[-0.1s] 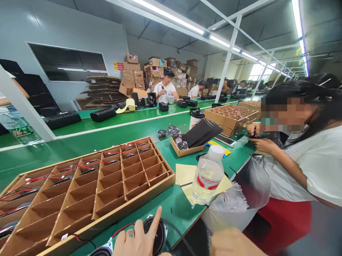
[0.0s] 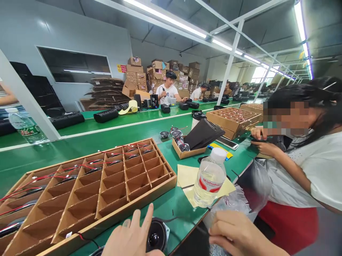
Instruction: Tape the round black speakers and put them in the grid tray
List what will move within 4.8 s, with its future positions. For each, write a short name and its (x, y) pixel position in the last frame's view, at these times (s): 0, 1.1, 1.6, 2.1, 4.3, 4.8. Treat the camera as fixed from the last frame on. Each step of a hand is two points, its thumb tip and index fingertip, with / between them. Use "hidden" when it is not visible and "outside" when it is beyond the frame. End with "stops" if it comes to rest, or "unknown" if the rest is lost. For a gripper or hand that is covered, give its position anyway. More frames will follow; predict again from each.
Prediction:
black foam tape strip: (187, 221) (188, 234) (182, 226) (177, 219) (175, 223) (170, 218)
right hand: (213, 237)/(214, 240) (214, 245)/(218, 251) unknown

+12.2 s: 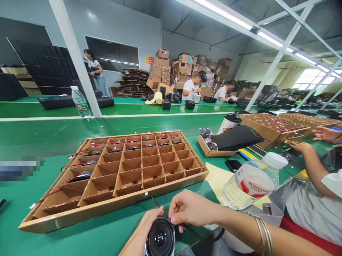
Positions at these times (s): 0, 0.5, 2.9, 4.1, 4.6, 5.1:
black foam tape strip: (197, 235) (195, 232) (193, 217) (199, 226) (187, 238) (201, 233)
left hand: (162, 247)/(162, 209) outside/(158, 206) (163, 246)/(159, 215) (160, 245)/(162, 215) (160, 240)/(167, 213) outside/(166, 216)
right hand: (173, 223)/(171, 220) (162, 219)/(160, 212) (245, 242)/(228, 237) (236, 237)/(232, 240) unknown

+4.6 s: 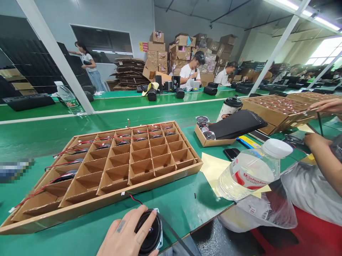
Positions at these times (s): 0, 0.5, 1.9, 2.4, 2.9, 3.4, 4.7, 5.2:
round black speaker with metal frame: (149, 232) (150, 235) hidden (146, 239) (148, 241) (149, 241) (150, 245) hidden
black foam tape strip: (175, 234) (189, 229) hidden (173, 206) (171, 206) (172, 211) (175, 237) (172, 249)
left hand: (148, 237)/(154, 210) (141, 255)/(155, 212) unknown

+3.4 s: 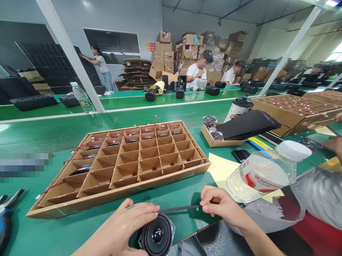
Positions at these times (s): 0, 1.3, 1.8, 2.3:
black foam tape strip: (180, 208) (183, 234) (180, 244) (171, 207)
left hand: outside/(156, 216) (151, 246)/(167, 217) unknown
right hand: (202, 208)/(203, 207) outside/(196, 255) outside (182, 217)/(177, 205)

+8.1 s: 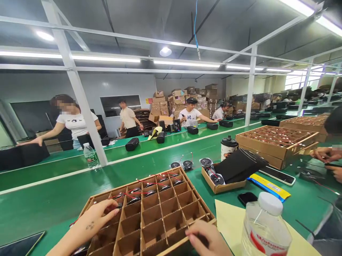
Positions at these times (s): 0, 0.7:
left hand: (119, 206)/(119, 208) outside
right hand: (187, 224)/(184, 227) (84, 236)/(87, 234)

